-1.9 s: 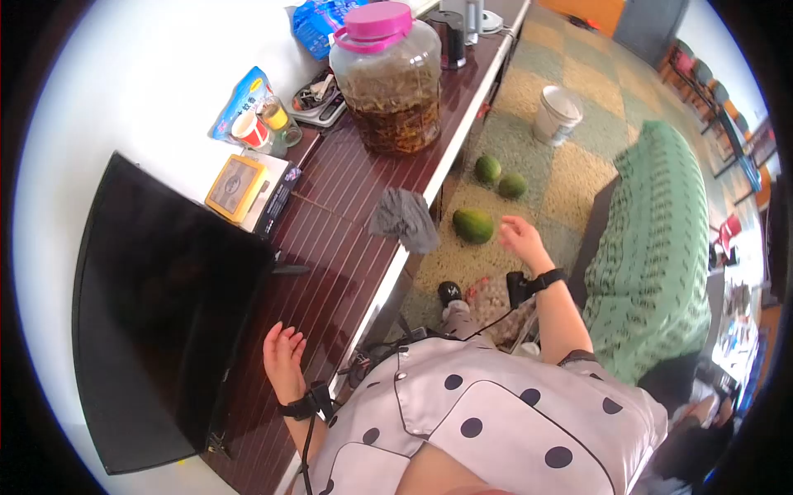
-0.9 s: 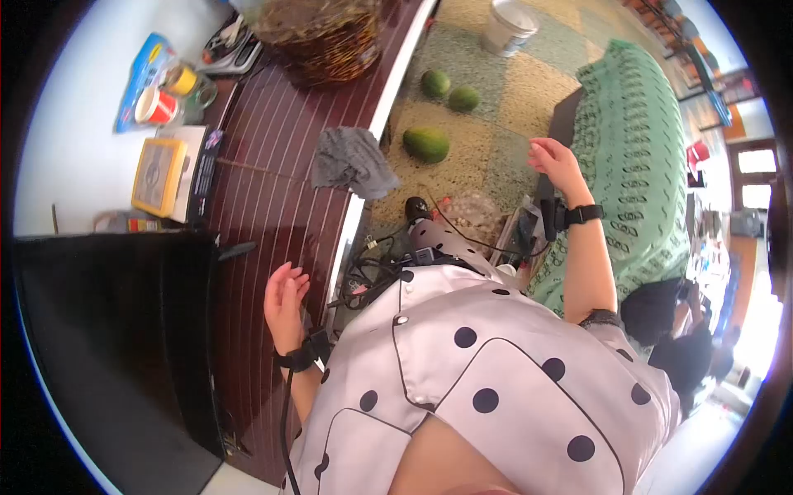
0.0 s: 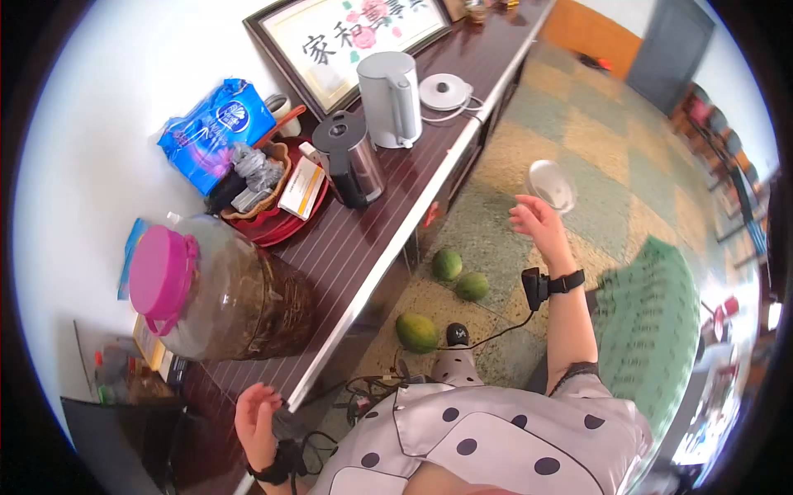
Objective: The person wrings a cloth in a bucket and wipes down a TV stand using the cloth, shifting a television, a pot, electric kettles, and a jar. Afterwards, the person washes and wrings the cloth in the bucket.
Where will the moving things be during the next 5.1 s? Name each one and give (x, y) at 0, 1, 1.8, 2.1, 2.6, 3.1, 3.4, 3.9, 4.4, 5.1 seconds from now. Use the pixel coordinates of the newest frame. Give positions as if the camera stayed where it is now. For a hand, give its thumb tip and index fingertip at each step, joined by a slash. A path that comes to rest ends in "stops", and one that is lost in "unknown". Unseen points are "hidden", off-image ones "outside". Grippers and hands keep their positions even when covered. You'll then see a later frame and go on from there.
light grey electric kettle: (390, 101) (390, 101) (409, 69) (440, 42) (446, 54) (442, 50) (446, 58) stops
left hand: (265, 404)/(259, 386) (331, 276)/(324, 262) (384, 209)/(375, 201) (397, 185)/(390, 177) (420, 155)/(415, 144) (431, 137)/(427, 127) (433, 135)/(430, 123) (424, 154)/(420, 145) (389, 179)/(380, 170) (353, 161)/(341, 168)
right hand: (522, 208)/(518, 199) (463, 104)/(465, 102) (433, 60)/(435, 61) (466, 37)/(468, 35) (473, 48)/(474, 49) (469, 47)/(466, 42) (475, 51)/(473, 50) (476, 95)/(480, 79) (465, 85)/(465, 79) (472, 71)/(469, 73)

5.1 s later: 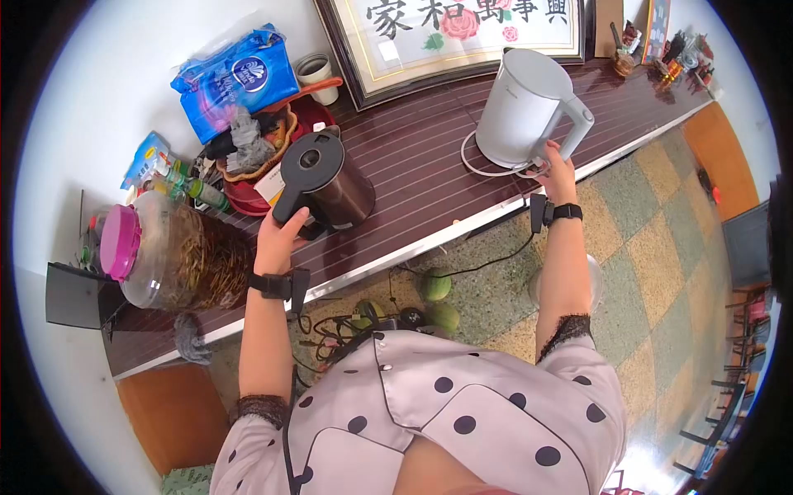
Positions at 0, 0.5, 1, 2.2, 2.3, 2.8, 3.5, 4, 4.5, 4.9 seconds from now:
light grey electric kettle: (523, 110) (524, 115) (521, 126) (473, 121) (470, 114) (406, 139) (197, 421) hidden hidden hidden
dark brown kettle with black lid: (328, 182) (319, 204) (294, 269) (210, 403) (208, 421) (213, 481) outside (165, 457) (104, 391) (95, 354)
left hand: (303, 208)/(299, 201) (297, 245)/(293, 237) (272, 324)/(267, 310) (228, 447)/(222, 440) (227, 459)/(222, 453) outside outside (170, 472)/(171, 472) (106, 402)/(105, 403) (95, 365)/(94, 364)
right hand: (547, 145)/(545, 142) (550, 158)/(547, 150) (552, 166)/(549, 162) (507, 120)/(515, 122) (501, 116)/(505, 117) (429, 157)/(439, 161) (195, 403)/(196, 400) (133, 383)/(136, 385) (119, 348)/(121, 351) (120, 350)/(123, 352)

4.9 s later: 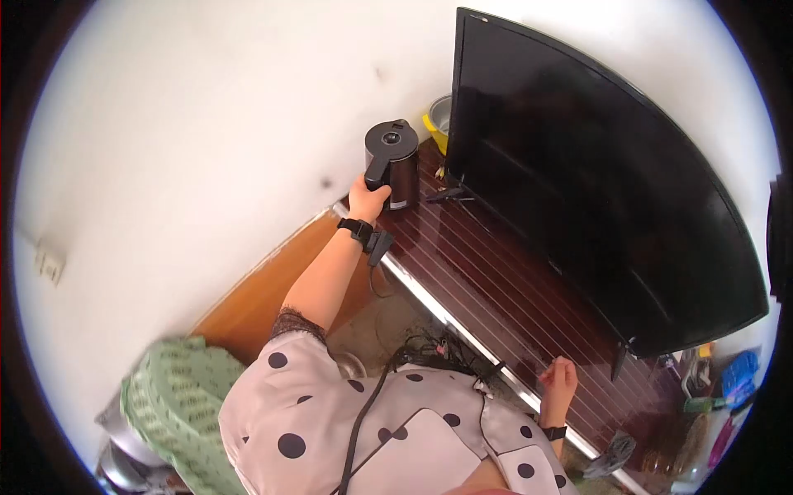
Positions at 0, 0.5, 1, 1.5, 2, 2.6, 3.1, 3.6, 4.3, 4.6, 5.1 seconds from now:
dark brown kettle with black lid: (393, 163) (409, 146) (410, 148) (419, 154) (419, 154) (419, 150) (406, 147) stops
left hand: (388, 188)/(382, 177) (386, 160)/(384, 151) (381, 153)/(377, 143) (382, 148)/(374, 140) (398, 152)/(392, 168) (406, 150)/(394, 161) (440, 203)/(447, 197) (611, 452)/(613, 453) unknown
right hand: (562, 359)/(555, 362) (513, 374)/(505, 380) (503, 382)/(498, 385) (490, 380)/(485, 384) (476, 384)/(474, 387) (474, 400)/(476, 402) (492, 457)/(494, 456) outside outside unknown

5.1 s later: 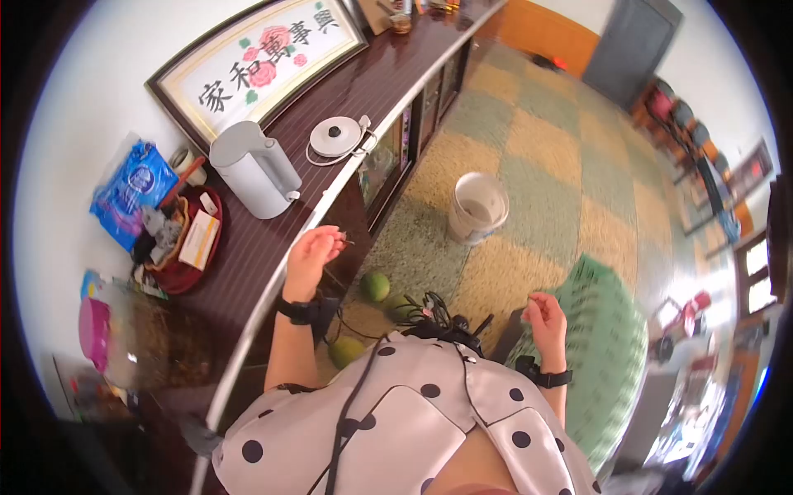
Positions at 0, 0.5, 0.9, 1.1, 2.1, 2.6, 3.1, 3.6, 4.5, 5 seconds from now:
light grey electric kettle: (255, 171) (255, 171) (248, 168) (247, 167) (310, 162) (396, 238) (410, 165) (398, 186) (437, 162) (453, 188)
round white kettle base with cord: (336, 136) (336, 136) (336, 136) (336, 136) (334, 131) (336, 139) (377, 184) (380, 147) (413, 150) (394, 158)
left hand: (328, 236)/(335, 230) (309, 172)/(282, 183) (283, 149)/(264, 166) (286, 151)/(269, 165) (355, 133)/(355, 142) (454, 194)/(462, 200) (500, 139)/(506, 160) (504, 161)/(513, 178) (535, 131)/(546, 162) (553, 164)/(561, 182)
right hand: (533, 304)/(532, 298) (518, 184)/(513, 185) (407, 143)/(402, 137) (360, 120)/(361, 108) (345, 122)/(338, 114) (348, 116)/(332, 125) (376, 157)/(370, 174) (399, 113)/(377, 133) (412, 124)/(404, 145) (401, 125)/(399, 147)

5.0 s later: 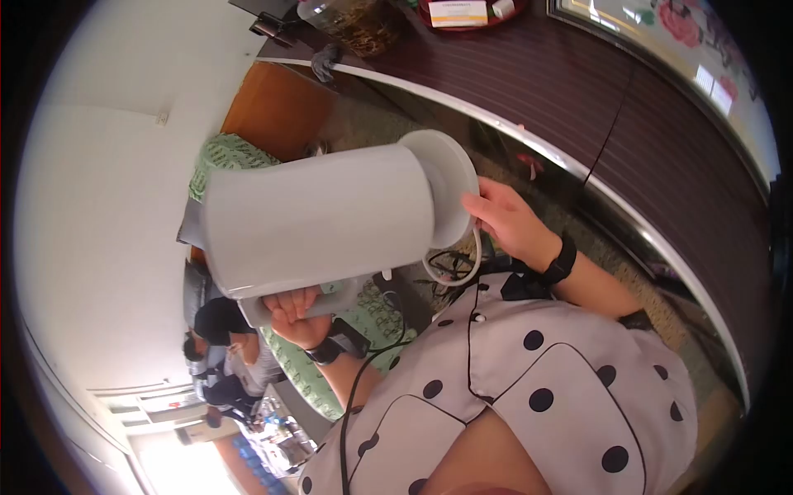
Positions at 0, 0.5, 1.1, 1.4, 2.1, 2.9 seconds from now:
light grey electric kettle: (317, 223) (270, 224) (290, 223) (305, 217) (382, 152) (360, 157)
round white kettle base with cord: (446, 188) (409, 189) (420, 185) (435, 183) hidden hidden
left hand: (276, 313)/(276, 314) (256, 316)/(262, 327) (275, 315)/(276, 324) (275, 316)/(277, 324) (336, 291)/(343, 231) (380, 246)/(360, 231)
right hand: (467, 195)/(446, 192) (441, 249)/(424, 173) (438, 259)/(436, 174) (437, 250)/(436, 175) (476, 166)/(446, 173) (450, 189)/(433, 180)

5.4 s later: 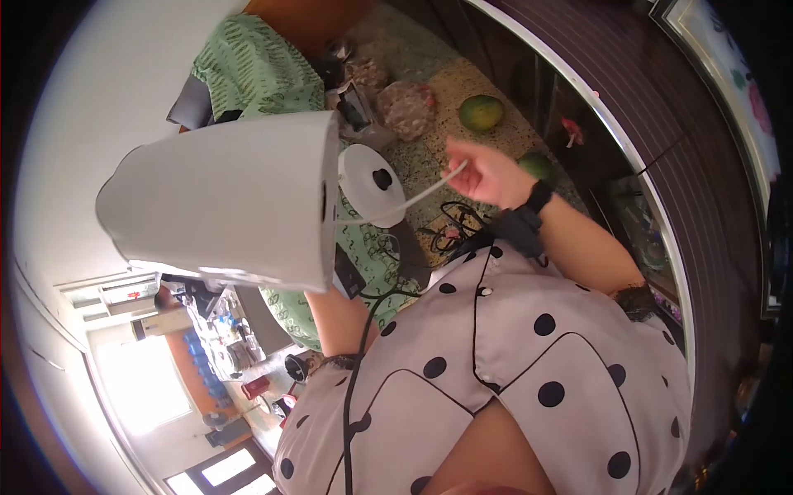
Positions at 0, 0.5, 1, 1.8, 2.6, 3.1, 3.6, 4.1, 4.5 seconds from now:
light grey electric kettle: hidden hidden (283, 133) (247, 9) outside outside outside outside outside
round white kettle base with cord: (370, 184) (385, 168) (361, 85) outside outside outside outside outside outside
right hand: (452, 145)/(450, 153) (424, 148)/(412, 156) (369, 71)/(369, 71) outside outside outside outside outside outside

